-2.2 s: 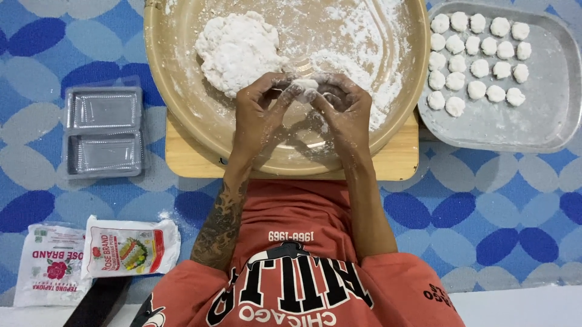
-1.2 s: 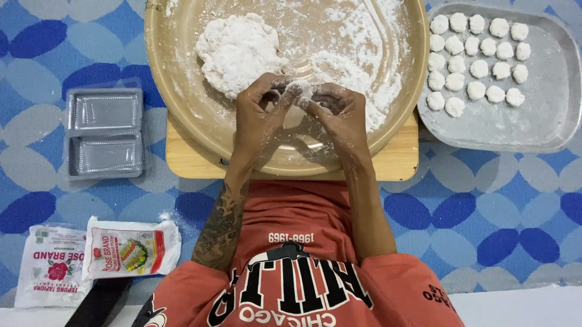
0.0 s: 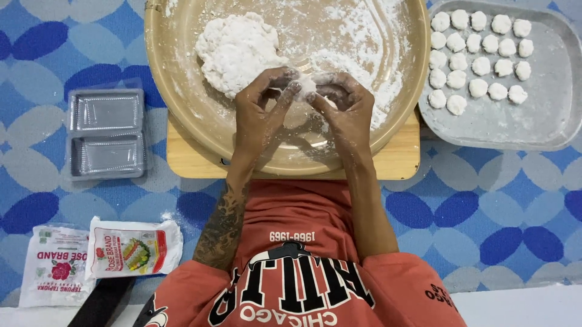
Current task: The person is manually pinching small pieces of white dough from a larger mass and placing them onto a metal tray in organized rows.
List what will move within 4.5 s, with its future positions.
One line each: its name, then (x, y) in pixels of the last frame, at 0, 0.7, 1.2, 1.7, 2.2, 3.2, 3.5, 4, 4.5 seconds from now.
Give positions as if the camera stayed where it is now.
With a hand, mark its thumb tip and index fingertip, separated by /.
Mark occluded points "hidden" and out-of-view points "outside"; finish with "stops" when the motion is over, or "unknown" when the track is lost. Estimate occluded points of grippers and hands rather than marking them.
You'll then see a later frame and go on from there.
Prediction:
left hand: (300, 86)/(294, 72) (303, 89)/(299, 77) (299, 93)/(297, 84) (297, 92)/(295, 86) (297, 87)/(295, 78) (304, 96)/(297, 81) (304, 92)/(301, 83) (296, 94)/(296, 88) (298, 90)/(296, 83)
right hand: (301, 95)/(315, 81) (312, 89)/(320, 82) (307, 92)/(314, 86) (301, 94)/(307, 89) (303, 97)/(315, 85) (305, 97)/(313, 88) (304, 94)/(313, 84) (306, 99)/(313, 89) (300, 97)/(309, 83)

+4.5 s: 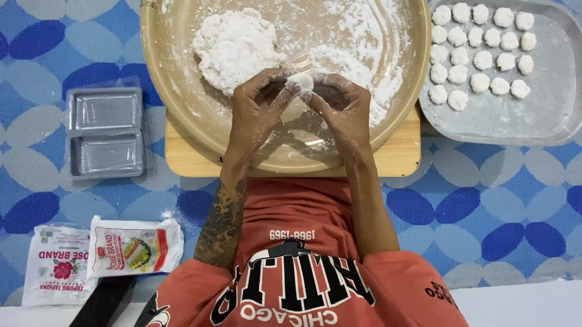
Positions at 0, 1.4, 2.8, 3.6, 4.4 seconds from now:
left hand: (297, 87)/(295, 79) (296, 82)/(296, 76) (300, 84)/(298, 74) (299, 86)/(296, 73) (300, 90)/(291, 67)

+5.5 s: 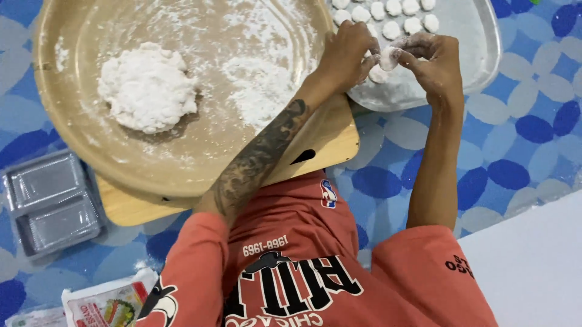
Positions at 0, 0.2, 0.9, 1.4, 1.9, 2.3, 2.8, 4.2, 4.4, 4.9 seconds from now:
small white dough piece: (388, 58) (398, 63) (388, 71) (381, 76) stops
left hand: (373, 58)/(373, 55) (369, 62)/(377, 64) (320, 62)/(325, 53) (177, 124)/(141, 70) (174, 131)/(138, 76) (177, 130)/(140, 76) (174, 128)/(140, 78) (175, 130)/(142, 82) stops
right hand: (391, 50)/(396, 52) (400, 59)/(406, 59) (367, 52)/(372, 46) (193, 114)/(184, 82) (181, 114)/(174, 93) (186, 100)/(180, 91) (189, 98)/(179, 90) (185, 97)/(185, 86) (191, 95)/(187, 81) (188, 101)/(187, 91)

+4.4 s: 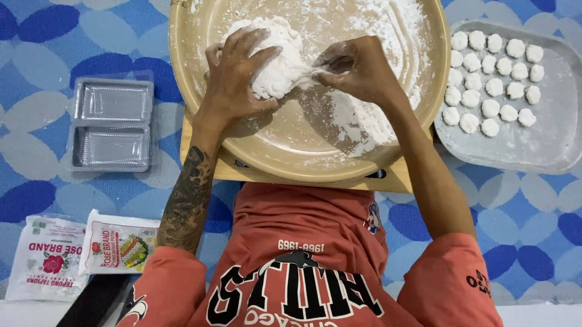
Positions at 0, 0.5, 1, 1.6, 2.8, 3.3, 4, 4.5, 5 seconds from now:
small white dough piece: hidden hidden (328, 73) (316, 73) (350, 41) (356, 66) (343, 97) (362, 97) (351, 96)
left hand: (281, 103)/(277, 49) (283, 102)/(277, 51) (279, 104)/(275, 50) (280, 103)/(276, 51) (333, 82)/(317, 26) (351, 83)/(352, 53) (326, 82)/(334, 55) (324, 88)/(334, 62) (333, 107)/(339, 106)
right hand: (313, 78)/(317, 64) (308, 82)/(311, 73) (322, 78)/(322, 73) (303, 78)/(310, 73) (361, 48)/(356, 37) (359, 67)/(364, 67) (341, 100)/(340, 97) (351, 98)/(355, 89) (361, 102)/(364, 112)

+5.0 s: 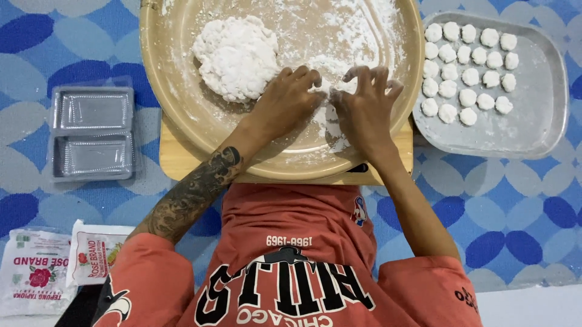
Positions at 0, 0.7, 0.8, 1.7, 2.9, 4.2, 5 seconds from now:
small white dough piece: (327, 91) (328, 92) (325, 98) (319, 94) (328, 90) (323, 81) (318, 109)
left hand: (311, 102)/(317, 101) (319, 111)/(322, 97) (319, 101)/(321, 90) (309, 99)/(315, 82) (319, 99)/(328, 76) (318, 74)/(319, 74) (310, 118)/(313, 106)
right hand: (338, 96)/(342, 105) (335, 102)/(336, 87) (333, 106)/(334, 96) (327, 107)/(323, 92) (330, 102)/(337, 88) (326, 92)/(334, 81) (325, 114)/(324, 112)

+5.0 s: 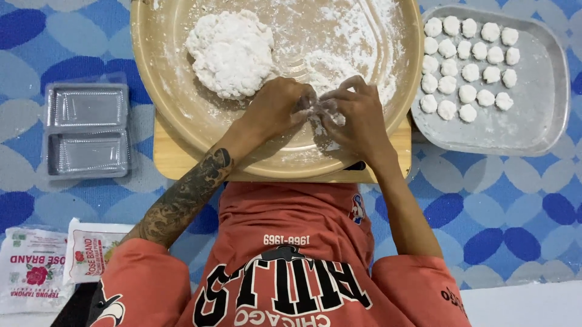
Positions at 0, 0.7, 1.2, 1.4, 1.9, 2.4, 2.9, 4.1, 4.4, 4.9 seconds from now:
small white dough piece: (316, 107) (316, 104) (305, 87) (310, 81) (310, 76) (370, 97) (359, 99) (345, 89) (350, 81) (312, 72)
left hand: (307, 116)/(310, 103) (306, 88)/(309, 75) (302, 78)/(303, 78) (303, 78)/(301, 72) (303, 77)/(305, 66) (305, 85)/(308, 71) (305, 90)/(307, 67) (298, 95)/(305, 70) (302, 93)/(309, 71) (304, 81)/(303, 59)
right hand: (322, 112)/(321, 110) (319, 109)/(322, 98) (306, 93)/(315, 87) (310, 83)/(317, 84) (312, 92)/(321, 83) (350, 92)/(356, 81) (349, 103)/(359, 92) (336, 99)/(342, 79) (340, 79)/(344, 77) (312, 85)/(319, 83)

